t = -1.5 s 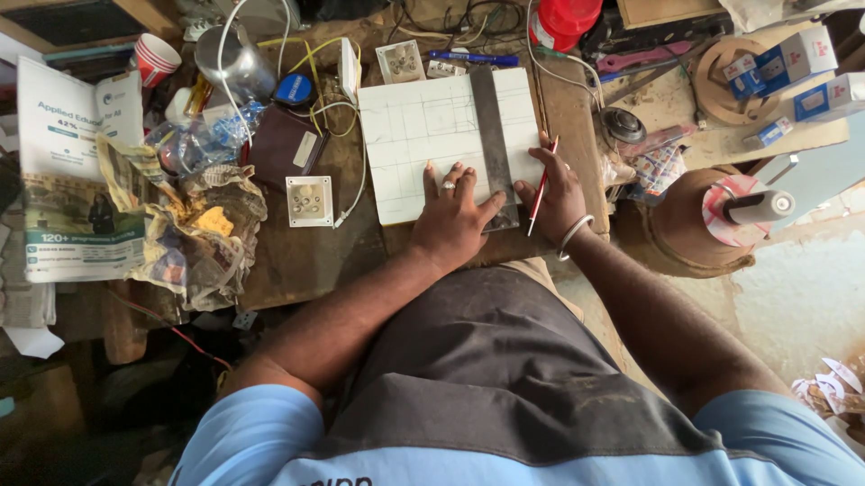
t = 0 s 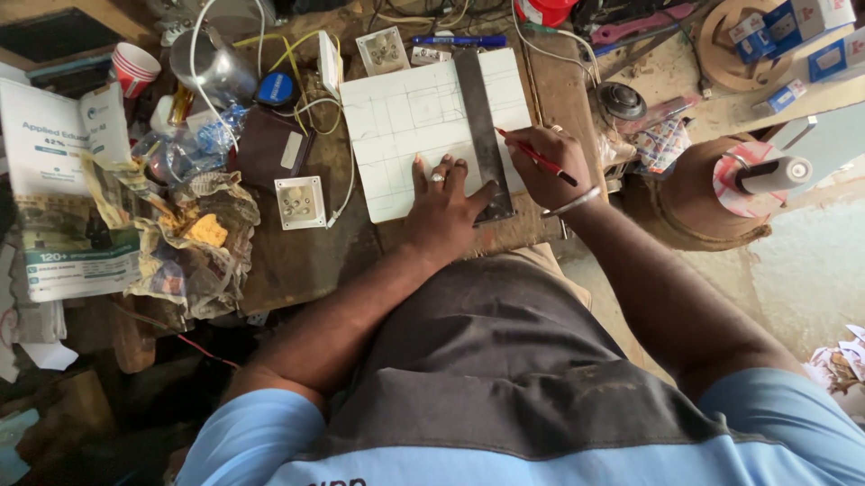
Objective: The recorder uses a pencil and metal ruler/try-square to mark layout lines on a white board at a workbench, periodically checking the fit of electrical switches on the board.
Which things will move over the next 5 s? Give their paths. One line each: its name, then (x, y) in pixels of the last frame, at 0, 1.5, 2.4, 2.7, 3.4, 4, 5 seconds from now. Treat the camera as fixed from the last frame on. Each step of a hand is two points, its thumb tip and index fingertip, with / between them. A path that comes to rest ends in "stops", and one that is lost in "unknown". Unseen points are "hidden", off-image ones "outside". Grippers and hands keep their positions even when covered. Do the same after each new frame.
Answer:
metal try-square: (482, 138) (333, 202) hidden hidden (328, 191) stops
red pencil: (537, 157) (559, 175) (553, 180) stops
white square electrical switch: (383, 51) (383, 51) (391, 53) (394, 53) (374, 38) (468, 127) (477, 131)
left hand: (482, 216)/(492, 184) (365, 268)/(352, 232) (392, 37)/(385, 12) (378, 46)/(381, 47) (377, 57)/(361, 6) (475, 152)/(474, 105) (340, 84)/(322, 83)
right hand: (514, 150)/(513, 140) (542, 171)/(541, 149) (534, 176)/(534, 154) stops

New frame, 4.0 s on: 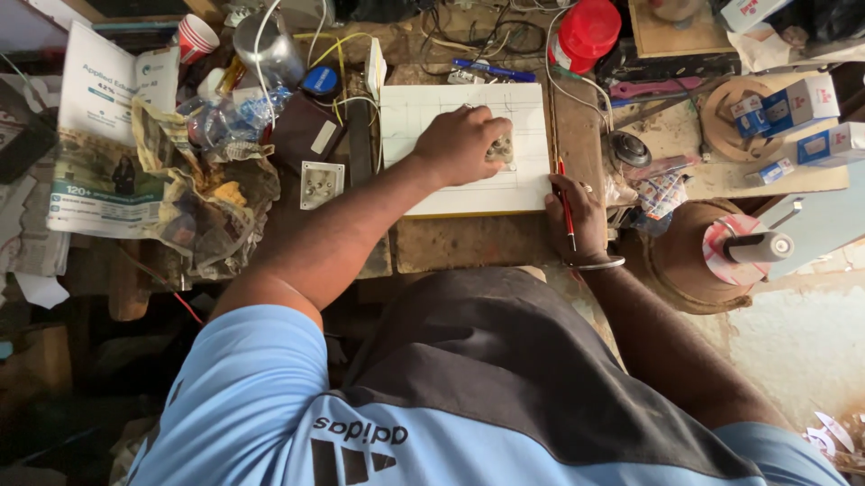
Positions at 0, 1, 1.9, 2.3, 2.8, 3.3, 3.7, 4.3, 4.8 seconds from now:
red pencil: (566, 205) (568, 208) (571, 207) (571, 206) (571, 204) (572, 201) (550, 187) (547, 191) (554, 197)
white square electrical socket: (377, 65) (377, 62) (361, 38) (290, 49) (452, 158) (455, 158) (458, 149) (464, 149) (465, 148)
left hand: (499, 170)/(506, 127) (382, 86)/(364, 82) (361, 50)/(348, 43) (277, 36)/(279, 45) (465, 205)/(463, 184) (460, 180)/(443, 140) (465, 173)/(445, 129) (465, 182)/(448, 127) (464, 180)/(449, 124)
right hand: (551, 197)/(553, 178) (553, 200)/(555, 180) (555, 199)/(557, 179) (555, 199)/(558, 178) (554, 198)/(557, 176) (554, 197)/(560, 172) (529, 183)/(536, 159) (535, 182)/(534, 165) (535, 184)/(539, 166)

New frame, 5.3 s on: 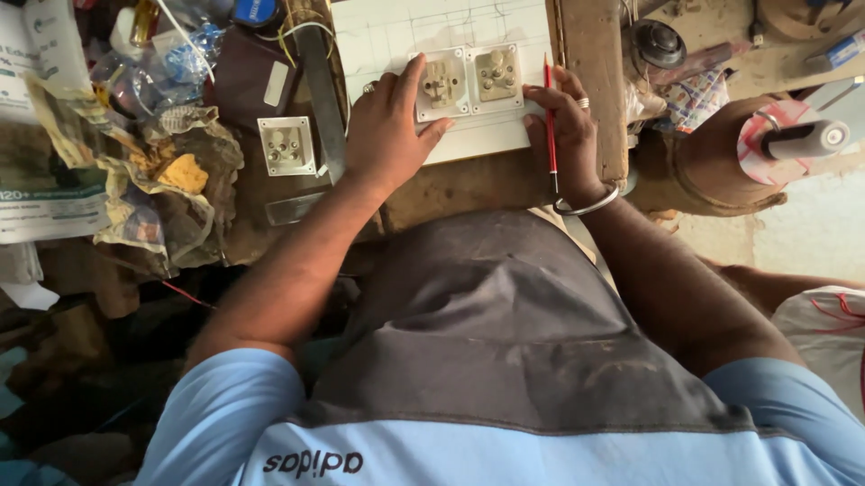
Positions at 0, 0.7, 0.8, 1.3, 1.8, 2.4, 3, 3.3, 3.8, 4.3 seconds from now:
red pencil: (550, 127) (553, 117) (551, 126) (553, 149) (553, 150) (553, 151) (590, 213) (607, 242) (648, 314) hidden
white board with pencil lines: (445, 78) (444, 77) (442, 81) (443, 101) (458, 112) stops
white square electrical switch: (496, 76) (499, 107) stops
white square electrical socket: (442, 84) (449, 114) stops
folded grey cloth: hidden hidden hidden hidden hidden hidden hidden outside (824, 255) (758, 293)
left hand: (447, 125)/(417, 55) (436, 144)/(384, 76) (434, 152)/(383, 87) (423, 176)/(388, 118) (254, 341)/(342, 320) outside (606, 281)/(648, 277) (656, 151)/(663, 155) (774, 213)/(728, 138) (812, 250)/(770, 237)
right hand: (529, 118)/(533, 92) (529, 127)/(546, 81) (529, 133)/(546, 87) (531, 153)/(547, 111) (532, 155)/(547, 114) (534, 160)/(538, 124) (560, 196)/(572, 169) (585, 236)/(596, 208) (840, 289)/(832, 277) (757, 327)/(728, 312)

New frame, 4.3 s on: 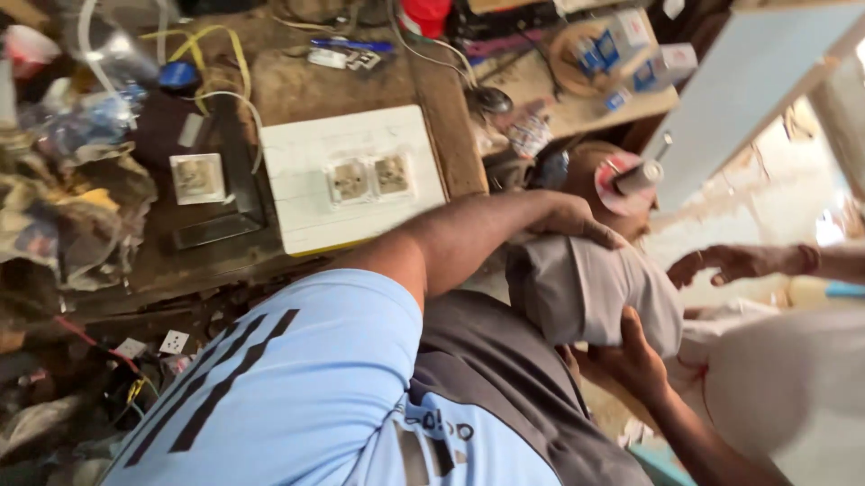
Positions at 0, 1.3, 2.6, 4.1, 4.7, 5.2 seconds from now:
red pencil: hidden hidden (486, 179) (451, 189) (435, 173) (433, 172)
white board with pencil lines: (354, 178) (354, 178) (354, 178) (349, 163) stops
white square electrical switch: (392, 174) (392, 174) (392, 174) (392, 174) (387, 158) (388, 156)
folded grey cloth: (595, 290) outside outside stops
left hand: (617, 250)/(596, 248) outside (260, 211)/(236, 195) (322, 239)/(282, 190) (332, 190)/(312, 157) (337, 197)/(317, 160)
right hand: (603, 319)/(581, 310) (554, 227)/(543, 229) (467, 178)/(468, 152) (433, 216)/(437, 156) (426, 176)/(414, 155) (424, 176)/(415, 154)

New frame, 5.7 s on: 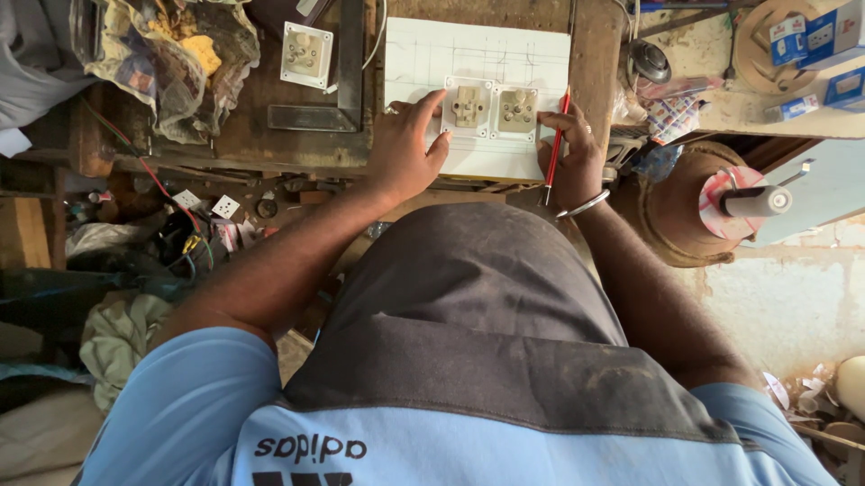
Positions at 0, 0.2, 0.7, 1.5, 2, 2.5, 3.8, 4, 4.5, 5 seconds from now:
red pencil: (557, 146) (556, 147) (556, 146) (596, 172) (547, 175) (543, 178) (542, 177) (541, 176) (545, 177) (525, 173)
left hand: (447, 137)/(441, 90) (447, 136)/(441, 90) (446, 135)/(440, 90) (431, 146)/(415, 94) (448, 179)/(423, 103) (448, 177)/(424, 105) stops
right hand: (544, 146)/(548, 122) (544, 146)/(549, 121) (543, 145)/(549, 123) (568, 156)/(556, 143) (519, 165)/(524, 161) (515, 163)/(521, 159) (514, 164)/(519, 161) (513, 165)/(518, 161) (517, 166)/(521, 160) (499, 165)/(502, 156)

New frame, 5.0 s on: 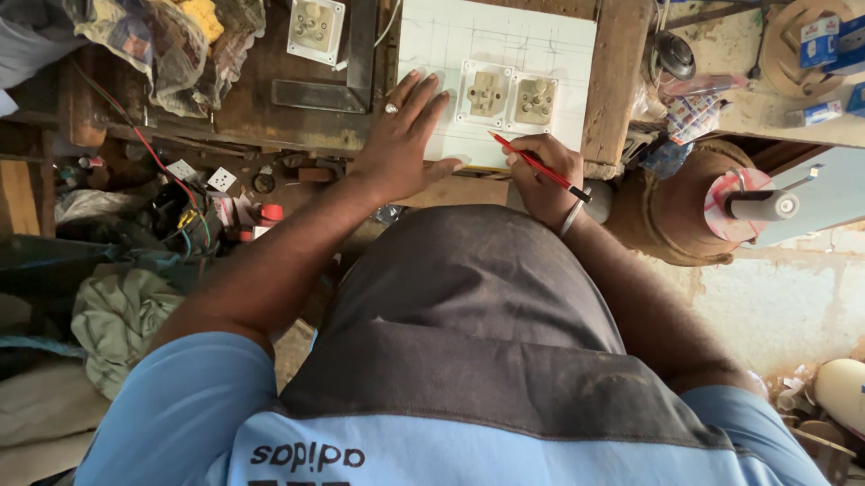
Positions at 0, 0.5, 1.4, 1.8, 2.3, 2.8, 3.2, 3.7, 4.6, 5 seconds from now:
red pencil: (539, 166) (537, 167) (536, 169) (535, 168) (537, 167) (515, 163) (512, 164) (514, 166) (510, 163) (508, 162)
right hand: (512, 156)/(517, 147) (512, 155)/(517, 146) (515, 157)/(514, 149) (515, 156)/(514, 148) (506, 158)/(509, 150) (493, 157)/(495, 145) stops

